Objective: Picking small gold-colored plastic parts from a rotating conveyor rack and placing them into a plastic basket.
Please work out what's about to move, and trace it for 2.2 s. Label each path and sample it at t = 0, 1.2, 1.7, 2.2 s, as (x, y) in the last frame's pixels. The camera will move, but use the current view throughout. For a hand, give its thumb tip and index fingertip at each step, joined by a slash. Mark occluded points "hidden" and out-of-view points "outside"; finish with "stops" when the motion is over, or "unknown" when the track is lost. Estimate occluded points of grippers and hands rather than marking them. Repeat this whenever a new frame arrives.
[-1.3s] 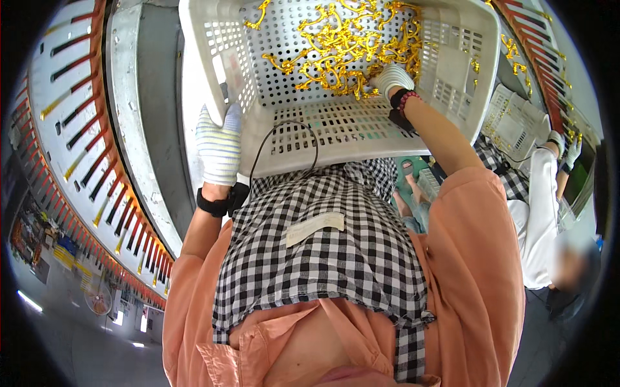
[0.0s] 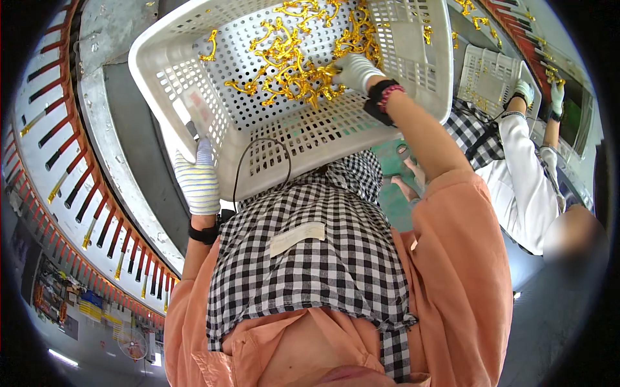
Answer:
white perforated plastic basket: (294, 82) (296, 82) (284, 84) (299, 96)
left hand: (204, 140)/(199, 127) (195, 147)/(192, 139) (195, 164)/(193, 154) (211, 161)/(207, 150)
right hand: (335, 79)/(335, 65) (487, 54)/(485, 54) (466, 54)/(462, 53) (404, 42)/(399, 41)

